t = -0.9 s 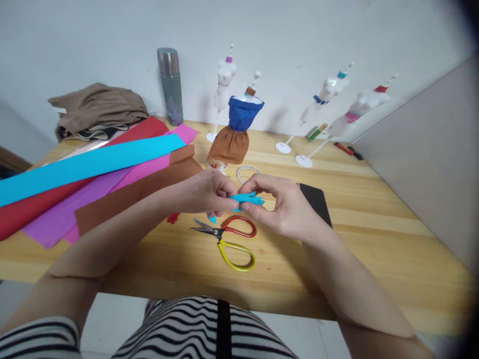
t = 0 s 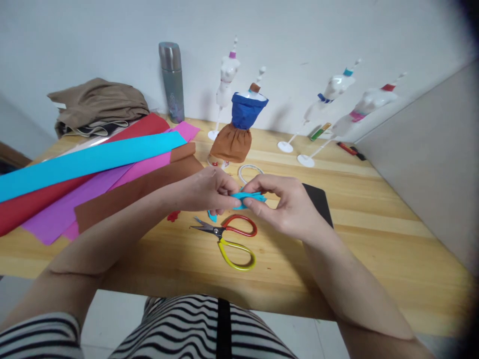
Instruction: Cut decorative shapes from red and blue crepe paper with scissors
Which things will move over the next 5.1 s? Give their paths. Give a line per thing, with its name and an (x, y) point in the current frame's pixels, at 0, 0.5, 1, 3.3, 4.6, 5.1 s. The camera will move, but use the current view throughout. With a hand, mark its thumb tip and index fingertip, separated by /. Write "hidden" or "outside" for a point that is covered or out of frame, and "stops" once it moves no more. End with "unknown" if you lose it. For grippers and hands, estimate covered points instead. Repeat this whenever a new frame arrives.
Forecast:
small light blue crepe paper piece: (248, 197) (246, 198) (250, 176) (240, 204) (243, 198) (242, 187)
scissors with red and yellow handles: (225, 236) (225, 236) (225, 236) (225, 236) (225, 236) (236, 242)
left hand: (238, 206)/(224, 214) (238, 206)/(225, 214) (253, 199)/(244, 192) (249, 201)/(242, 197) (251, 202)/(240, 204) (246, 186)/(240, 195)
right hand: (243, 199)/(246, 202) (241, 198)/(248, 205) (251, 174)/(260, 183) (247, 203)/(258, 206) (234, 237)/(237, 236) (248, 249)/(239, 244)

